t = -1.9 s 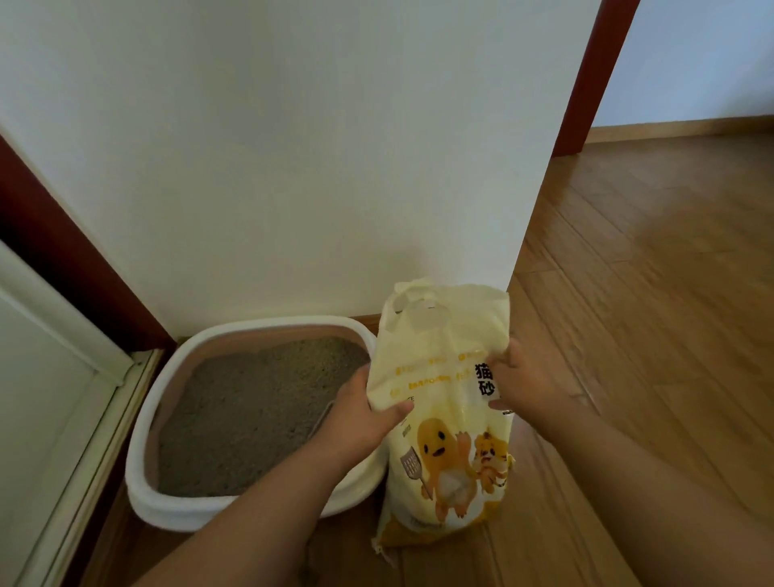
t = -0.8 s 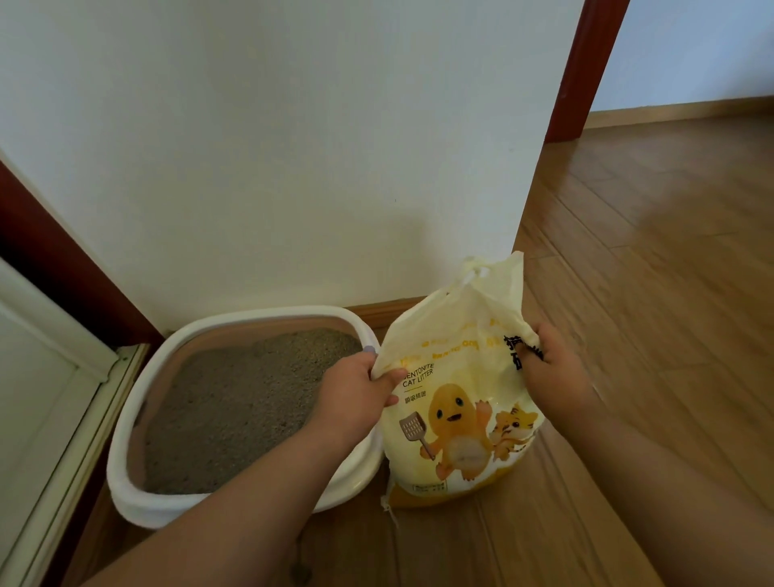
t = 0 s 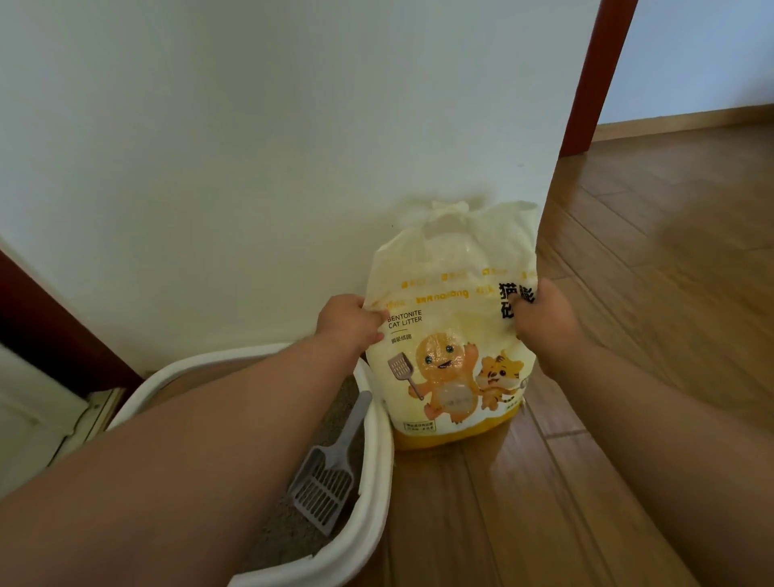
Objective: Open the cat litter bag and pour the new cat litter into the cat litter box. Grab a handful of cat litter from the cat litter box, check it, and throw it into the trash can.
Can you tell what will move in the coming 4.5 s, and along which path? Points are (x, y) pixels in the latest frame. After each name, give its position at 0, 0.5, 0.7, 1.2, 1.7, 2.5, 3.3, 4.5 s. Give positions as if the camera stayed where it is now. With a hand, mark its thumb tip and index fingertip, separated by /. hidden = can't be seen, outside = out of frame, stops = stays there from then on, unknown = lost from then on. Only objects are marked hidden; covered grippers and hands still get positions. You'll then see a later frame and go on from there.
yellow cat litter bag: (452, 327) (450, 302) (438, 300) (441, 300) (446, 292) stops
left hand: (386, 312)/(384, 311) (379, 289)/(375, 284) (368, 290)/(365, 290) (370, 300)/(367, 288) (228, 420)/(235, 389) (113, 560)/(127, 525) outside/(127, 550) (40, 566)/(82, 520)
right hand: (516, 291)/(513, 290) (519, 293)/(511, 283) (501, 295)/(495, 283) (481, 312)/(503, 278) (366, 366)/(377, 336) outside outside (114, 568)/(143, 574)

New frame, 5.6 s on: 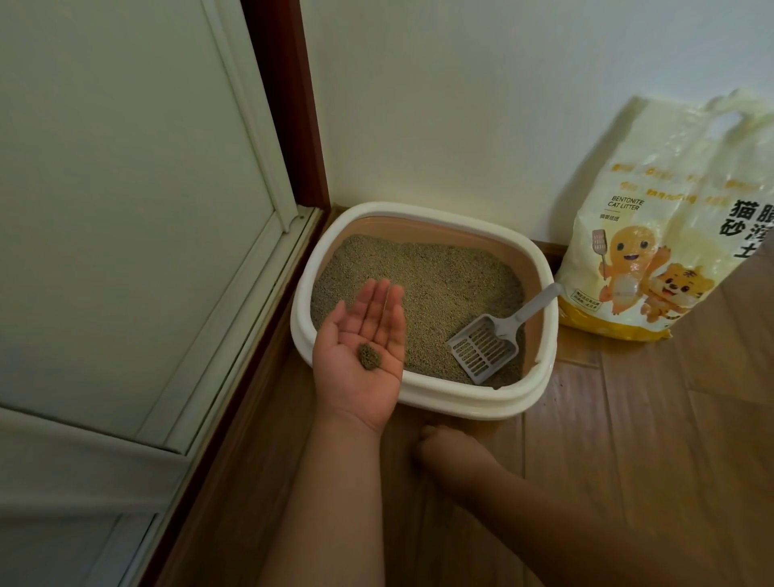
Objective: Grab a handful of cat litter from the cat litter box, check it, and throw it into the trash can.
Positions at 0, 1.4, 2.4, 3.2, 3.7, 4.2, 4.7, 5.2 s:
handful of cat litter clumps: (368, 356) (350, 357) (370, 339) (414, 235) hidden hidden hidden hidden
left hand: (355, 303)/(385, 288) (339, 312)/(358, 290) (355, 291)/(380, 266) (383, 207)/(414, 177) outside unknown
right hand: (428, 453)/(426, 450) (441, 460)/(421, 413) (389, 353)/(381, 331) (484, 189)/(463, 170) unknown

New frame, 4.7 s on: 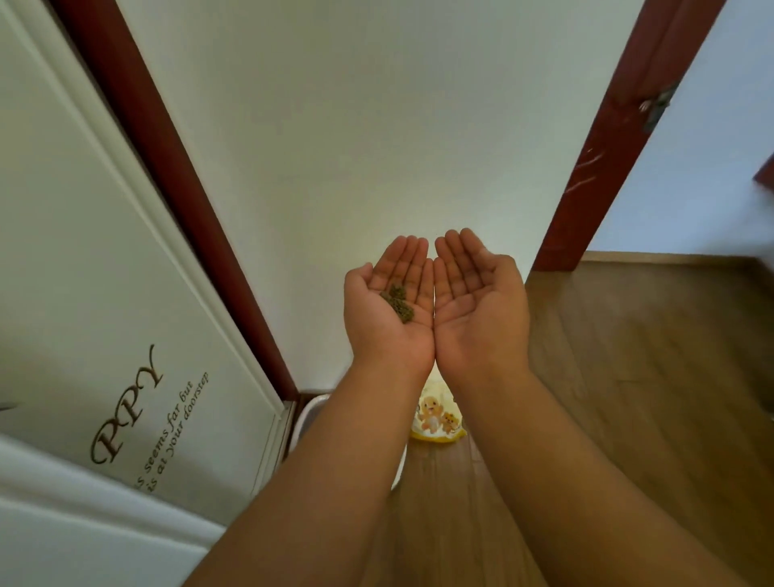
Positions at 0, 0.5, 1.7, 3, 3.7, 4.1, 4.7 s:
handful of cat litter clumps: (398, 303) (657, 294) outside outside outside outside outside
left hand: (379, 268)/(409, 242) (653, 246)/(713, 234) outside outside outside outside outside
right hand: (479, 259)/(457, 237) outside outside outside outside outside outside

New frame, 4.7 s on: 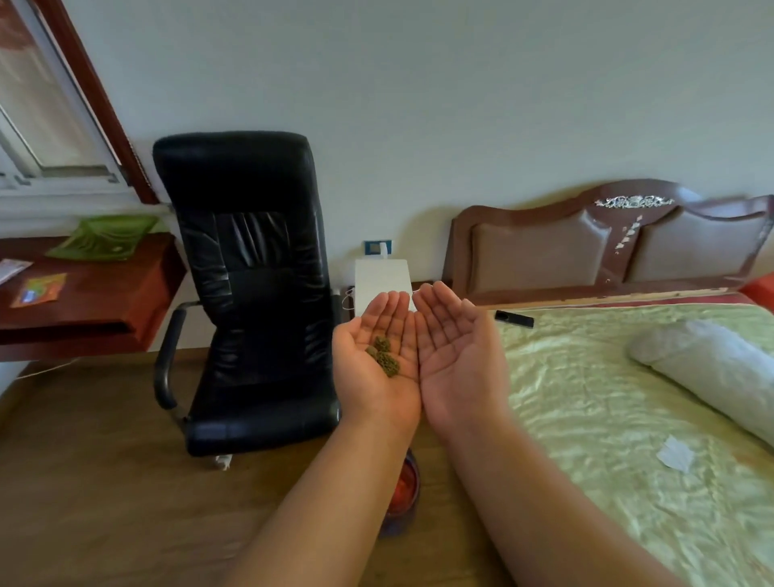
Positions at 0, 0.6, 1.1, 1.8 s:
handful of cat litter clumps: (383, 356) (366, 299) (378, 368) (394, 476)
left hand: (370, 320)/(393, 297) (358, 272)/(376, 259) (371, 350)/(383, 341) (393, 461)/(398, 459)
right hand: (458, 309)/(433, 290) (422, 272)/(403, 264) (408, 346)/(396, 340) (405, 461)/(397, 458)

